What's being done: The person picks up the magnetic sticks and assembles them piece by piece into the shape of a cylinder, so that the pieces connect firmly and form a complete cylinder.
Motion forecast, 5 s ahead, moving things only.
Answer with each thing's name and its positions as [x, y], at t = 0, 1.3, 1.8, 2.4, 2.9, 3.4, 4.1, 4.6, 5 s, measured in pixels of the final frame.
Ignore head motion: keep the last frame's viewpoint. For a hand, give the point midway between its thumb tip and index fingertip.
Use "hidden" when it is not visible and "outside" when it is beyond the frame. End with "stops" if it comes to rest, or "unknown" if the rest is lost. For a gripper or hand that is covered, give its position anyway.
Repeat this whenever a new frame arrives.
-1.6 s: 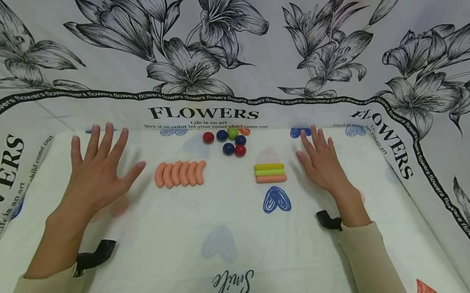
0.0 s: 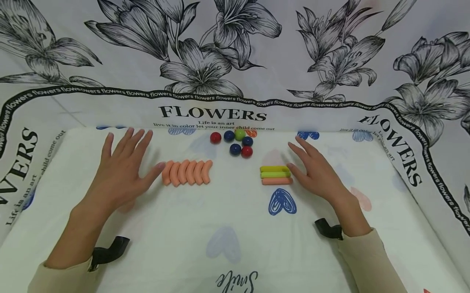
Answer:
curved pink magnetic stick: [206, 173] hidden [210, 165] [212, 170] [215, 173] [212, 170] [213, 181] [215, 182] [216, 183]
blue magnetic ball: [235, 150] [235, 150] [236, 149] [232, 152] [231, 154] [232, 151] [233, 162] [234, 166] [230, 168]
left hand: [150, 150] [202, 161] [203, 170] [207, 172] [213, 174] [216, 168] [216, 175] stops
right hand: [285, 155] [224, 148] [227, 151] [224, 155] [224, 155] [225, 152] [226, 164] [227, 167] [223, 170]

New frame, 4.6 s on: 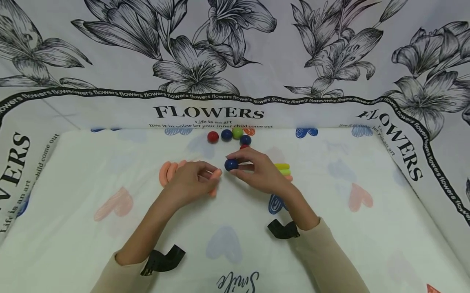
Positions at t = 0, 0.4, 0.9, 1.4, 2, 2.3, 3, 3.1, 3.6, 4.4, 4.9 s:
red magnetic ball: [245, 147] [245, 147] [245, 147] [245, 147] [245, 150] [245, 150] [245, 155] [244, 155] [241, 163] [236, 189] [234, 192]
right hand: [224, 167] [221, 170] [221, 170] [222, 168] [236, 152] [237, 152] [237, 156] [236, 156] [232, 164] [229, 193] [228, 196]

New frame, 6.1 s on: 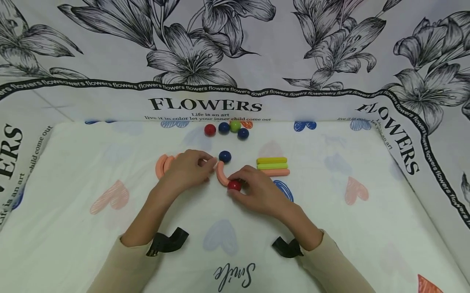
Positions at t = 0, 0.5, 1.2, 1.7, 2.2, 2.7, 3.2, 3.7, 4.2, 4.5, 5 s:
curved pink magnetic stick: [221, 175] [219, 177] [220, 182] [224, 189] [224, 190] [225, 193] [226, 194] [226, 196] [224, 210] [229, 213] [229, 212]
curved pink magnetic stick: hidden [193, 167] [194, 168] [200, 166] [201, 164] [202, 165] [204, 166] [201, 153] [202, 179] [202, 177] [206, 179]
blue magnetic ball: [225, 156] [220, 159] [213, 166] [212, 175] [212, 175] [210, 179] [210, 181] [209, 185] [209, 196] [214, 198] [214, 199]
red magnetic ball: [234, 186] [235, 185] [240, 185] [244, 186] [244, 186] [245, 186] [245, 186] [244, 186] [244, 204] [249, 206] [249, 207]
left hand: [210, 162] [184, 150] [190, 156] [197, 160] [200, 160] [200, 159] [202, 163] [203, 147] [201, 173] stops
right hand: [223, 188] [224, 188] [233, 188] [235, 188] [235, 189] [236, 188] [236, 188] [236, 189] [235, 209] [240, 211] [234, 217]

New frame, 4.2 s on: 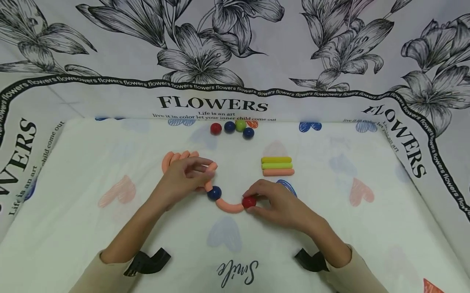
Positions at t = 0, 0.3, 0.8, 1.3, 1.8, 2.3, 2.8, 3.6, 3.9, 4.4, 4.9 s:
curved pink magnetic stick: [229, 208] [234, 211] [234, 210] [235, 215] [236, 215] [238, 214] [241, 211] [238, 215] stops
curved pink magnetic stick: [208, 177] [208, 175] [211, 177] [213, 178] [216, 182] [217, 184] [218, 186] [212, 192] stops
blue magnetic ball: [214, 193] [219, 196] [219, 196] [217, 204] [218, 204] [219, 205] [221, 204] [217, 211] stops
left hand: [207, 170] [206, 167] [208, 168] [209, 170] [212, 174] [215, 178] [217, 181] [212, 185] stops
right hand: [240, 207] [245, 209] [239, 214] [236, 218] [237, 218] [240, 215] [242, 212] [242, 201] [243, 199] [246, 155] [241, 131]

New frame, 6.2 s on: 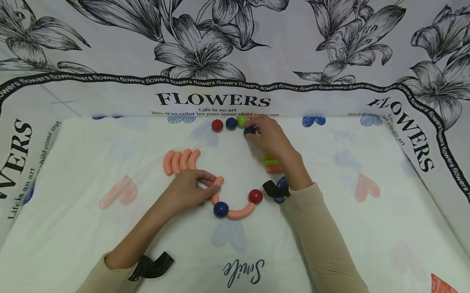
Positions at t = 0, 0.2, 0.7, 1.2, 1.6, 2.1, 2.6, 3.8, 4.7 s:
blue magnetic ball: [250, 131] [249, 132] [242, 133] [232, 162] [233, 165] [230, 171] [229, 174] [227, 176] [226, 177]
right hand: [241, 130] [240, 132] [233, 136] [225, 165] [226, 168] [223, 174] [221, 177] [253, 200] [236, 216]

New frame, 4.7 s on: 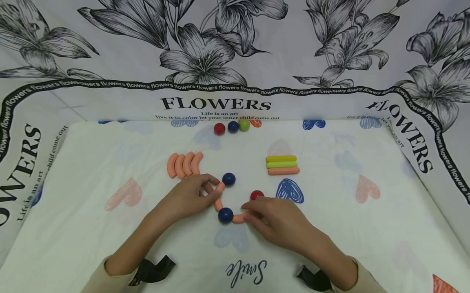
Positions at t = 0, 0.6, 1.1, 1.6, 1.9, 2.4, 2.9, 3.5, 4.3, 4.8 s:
curved pink magnetic stick: [245, 216] [247, 211] [250, 205] [252, 192] [253, 184] [253, 181] stops
curved pink magnetic stick: [218, 196] [217, 203] [219, 205] [219, 204] [225, 207] [236, 206] stops
curved pink magnetic stick: [195, 164] [195, 164] [195, 164] [195, 164] [195, 164] [194, 164] [199, 163] [202, 163] [205, 161] [209, 171]
blue magnetic ball: [225, 216] [230, 218] [236, 215] [236, 216] [246, 210] [255, 200] stops
red magnetic ball: [257, 196] [250, 188] [250, 183] [250, 182] [244, 174] [238, 168] stops
blue magnetic ball: [228, 179] [222, 182] [219, 184] [219, 183] [215, 190] [219, 194] stops
left hand: [216, 189] [208, 200] [204, 202] [206, 174] [199, 170] [185, 169] [193, 165] [197, 164] [205, 160] [211, 166]
right hand: [238, 217] [241, 210] [238, 208] [222, 218] [231, 213] [238, 208] [242, 201] [244, 200] stops

